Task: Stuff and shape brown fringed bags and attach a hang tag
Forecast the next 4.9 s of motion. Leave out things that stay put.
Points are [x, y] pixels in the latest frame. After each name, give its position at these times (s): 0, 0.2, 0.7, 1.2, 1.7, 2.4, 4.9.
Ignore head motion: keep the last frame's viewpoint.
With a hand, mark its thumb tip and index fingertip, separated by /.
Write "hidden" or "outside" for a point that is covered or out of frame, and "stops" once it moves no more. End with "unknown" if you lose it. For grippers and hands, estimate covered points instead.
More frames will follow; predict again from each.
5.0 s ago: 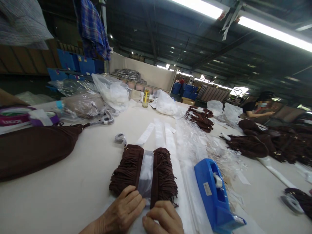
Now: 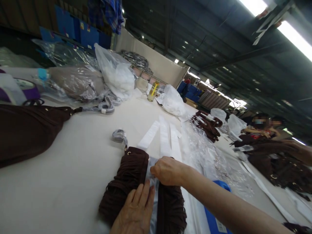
brown fringed bag with white band and coiled strap: [145, 196] [145, 195] [145, 193] [145, 192] [143, 189] [148, 192] [156, 179]
left hand: [143, 208]/[153, 189] [149, 208]/[153, 189] [152, 207]/[154, 190] [153, 206]/[154, 190] [151, 205]/[153, 191] [142, 205]/[152, 192] unknown
right hand: [158, 174]/[156, 176] [155, 174]/[154, 175] [157, 172]/[154, 173] [158, 167]/[155, 167] [156, 191]/[148, 176] [159, 195]/[154, 180] [279, 209]/[277, 210]

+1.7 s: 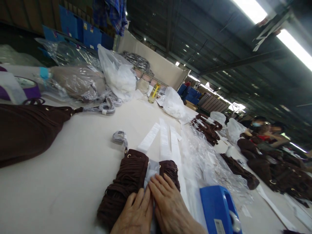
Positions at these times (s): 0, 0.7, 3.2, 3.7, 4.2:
brown fringed bag with white band and coiled strap: [142, 194] outside hidden hidden hidden
left hand: [151, 210]/[152, 195] [142, 211]/[152, 197] unknown
right hand: [156, 195]/[148, 179] [159, 200]/[154, 184] [279, 216]/[277, 217] outside outside

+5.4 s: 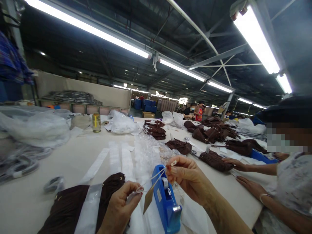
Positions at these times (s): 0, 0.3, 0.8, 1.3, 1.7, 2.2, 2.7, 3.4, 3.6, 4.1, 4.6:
paper hang tag with white string: [149, 198] [149, 214] [149, 216] [138, 224] [134, 228] [135, 230] [137, 231] outside outside [79, 223] [73, 207]
left hand: [143, 193]/[140, 197] [143, 189]/[139, 196] [146, 216]/[148, 201] unknown
right hand: [170, 171]/[169, 168] [163, 176]/[161, 172] [160, 179]/[160, 175] [151, 183]/[153, 177] [146, 183]/[148, 179] [153, 176]/[154, 173] [150, 168]/[154, 166] [100, 205]/[107, 209] [93, 211]/[101, 213] [82, 204]/[88, 213] [63, 181]/[68, 188]

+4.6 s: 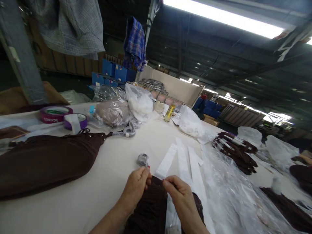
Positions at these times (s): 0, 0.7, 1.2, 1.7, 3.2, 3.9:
brown fringed bag with white band and coiled strap: [165, 211] [166, 201] [168, 200] [171, 200] [169, 201] [164, 202]
paper hang tag with white string: [172, 229] [174, 191] [174, 190] hidden hidden hidden
left hand: [152, 169]/[151, 180] [148, 163]/[145, 168] [149, 162]/[146, 167] [148, 163]/[144, 169] stops
right hand: [163, 179]/[164, 189] [151, 168]/[150, 174] [150, 173]/[149, 177] [152, 177]/[151, 180] [150, 176]/[149, 181] [149, 175]/[149, 181]

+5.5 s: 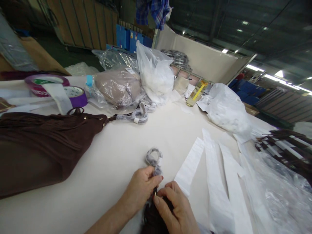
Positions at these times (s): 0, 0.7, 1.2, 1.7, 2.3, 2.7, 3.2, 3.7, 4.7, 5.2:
brown fringed bag with white band and coiled strap: [158, 224] [162, 229] [161, 231] [160, 233] outside outside outside outside outside outside
left hand: [162, 175]/[157, 183] [147, 193]/[151, 199] [140, 192]/[144, 199] [149, 194]/[152, 200] [142, 192]/[145, 199] [146, 194]/[149, 200] [143, 192]/[148, 197] [129, 183]/[134, 178] [143, 189]/[144, 194] [146, 197]/[146, 200]
right hand: [158, 195]/[155, 203] [158, 195]/[156, 201] [158, 194]/[157, 196] [156, 193]/[156, 197] [154, 188]/[156, 197] [155, 188]/[158, 197] [155, 189]/[158, 198] [154, 195]/[152, 192] [153, 192]/[148, 196] [154, 195]/[150, 195]

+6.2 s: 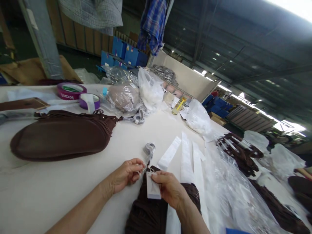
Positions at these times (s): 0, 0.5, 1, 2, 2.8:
brown fringed bag with white band and coiled strap: [166, 208] [166, 208] [166, 208] [170, 205] [169, 194]
paper hang tag with white string: [154, 186] [143, 180] [145, 183] [113, 169] [120, 165]
left hand: [144, 167]/[143, 167] [135, 190]/[136, 188] [141, 187]/[142, 184] [104, 168]/[97, 175] [164, 157]/[159, 159]
right hand: [153, 175]/[156, 177] [143, 169]/[149, 175] [143, 172]/[143, 176] [154, 176]/[151, 171] [166, 188]/[165, 186]

